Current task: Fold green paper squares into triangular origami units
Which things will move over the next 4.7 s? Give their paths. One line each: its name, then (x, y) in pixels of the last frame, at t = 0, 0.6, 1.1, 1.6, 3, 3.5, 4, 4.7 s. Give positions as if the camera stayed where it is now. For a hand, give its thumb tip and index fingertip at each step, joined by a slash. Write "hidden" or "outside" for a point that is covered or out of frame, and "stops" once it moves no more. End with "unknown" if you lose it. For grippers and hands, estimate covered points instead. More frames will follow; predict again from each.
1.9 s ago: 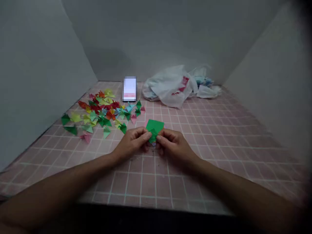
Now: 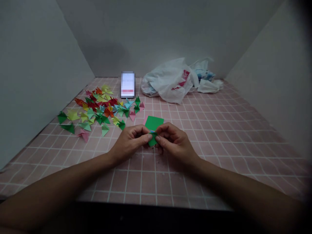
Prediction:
left hand: (154, 136)/(152, 140) (153, 133)/(150, 137) (154, 135)/(151, 137) (153, 136)/(151, 133) (155, 136)/(155, 136) (153, 133)/(151, 135) stops
right hand: (154, 137)/(157, 134) (153, 137)/(158, 142) (154, 136)/(160, 138) (157, 138)/(158, 134) (160, 138)/(154, 137) (157, 136)/(159, 138) (158, 136)/(159, 140) (157, 138)/(157, 146)

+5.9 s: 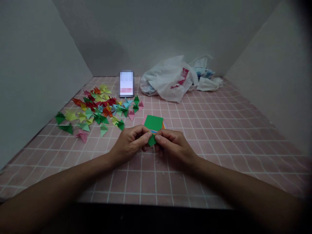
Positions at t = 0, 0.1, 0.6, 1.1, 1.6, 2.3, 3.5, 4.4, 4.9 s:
folded green origami paper: (152, 140) (151, 141) (152, 142) (155, 138) (155, 140) (154, 133) (152, 137) stops
right hand: (154, 136)/(158, 149) (154, 137)/(158, 150) (154, 136)/(159, 147) (156, 130)/(160, 139) (156, 131)/(160, 140) (154, 135)/(158, 137) (155, 137)/(156, 137) (154, 133)/(155, 135) (152, 138)/(156, 140)

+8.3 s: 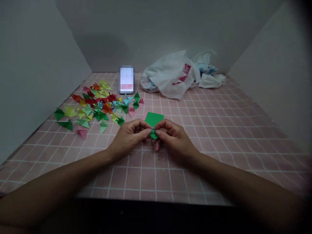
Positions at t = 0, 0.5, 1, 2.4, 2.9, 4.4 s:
folded green origami paper: (154, 135) (154, 133) (154, 133) (152, 135) (155, 134) (154, 141)
left hand: (153, 131)/(151, 131) (154, 133)/(151, 128) (153, 133)/(150, 129) (151, 129)/(147, 127) (154, 130)/(152, 131) (155, 136)/(151, 138)
right hand: (154, 132)/(155, 131) (154, 131)/(157, 131) (153, 132)/(156, 131) (153, 133)/(155, 134) (154, 130)/(157, 135) (152, 133)/(157, 140)

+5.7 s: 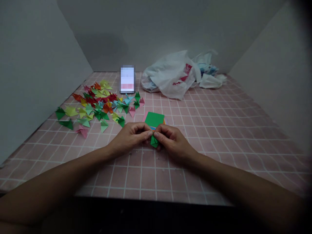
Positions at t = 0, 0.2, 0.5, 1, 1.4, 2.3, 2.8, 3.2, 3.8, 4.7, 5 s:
folded green origami paper: (154, 141) (154, 141) (154, 141) (155, 138) (154, 140) (153, 137) (153, 137) (154, 133) (153, 134) (152, 138) (153, 143)
left hand: (154, 133)/(152, 138) (154, 134)/(151, 138) (154, 133)/(150, 137) (154, 133)/(152, 135) (154, 134)/(150, 137) (153, 131)/(149, 133) (154, 132)/(149, 133) (154, 131)/(151, 134) (153, 131)/(150, 134) (154, 135)/(150, 137) (157, 141)/(152, 142)

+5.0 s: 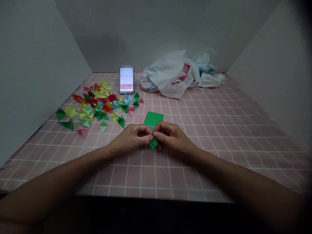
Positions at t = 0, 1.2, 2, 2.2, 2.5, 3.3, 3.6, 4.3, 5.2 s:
folded green origami paper: (153, 142) (150, 135) (152, 129) (153, 130) (155, 136) (151, 128) stops
left hand: (156, 140)/(151, 141) (153, 128)/(146, 133) (154, 132)/(149, 137) (155, 133)/(149, 136) (157, 137)/(153, 140) (151, 126)/(148, 131) (152, 126)/(149, 133) (147, 118)/(144, 125) (153, 129)/(148, 135)
right hand: (151, 134)/(156, 137) (151, 131)/(156, 140) (153, 130)/(157, 135) (152, 129)/(158, 134) (153, 130)/(159, 134) (153, 130)/(156, 135) (152, 130)/(157, 137) (155, 126)/(159, 133) (154, 131)/(157, 138)

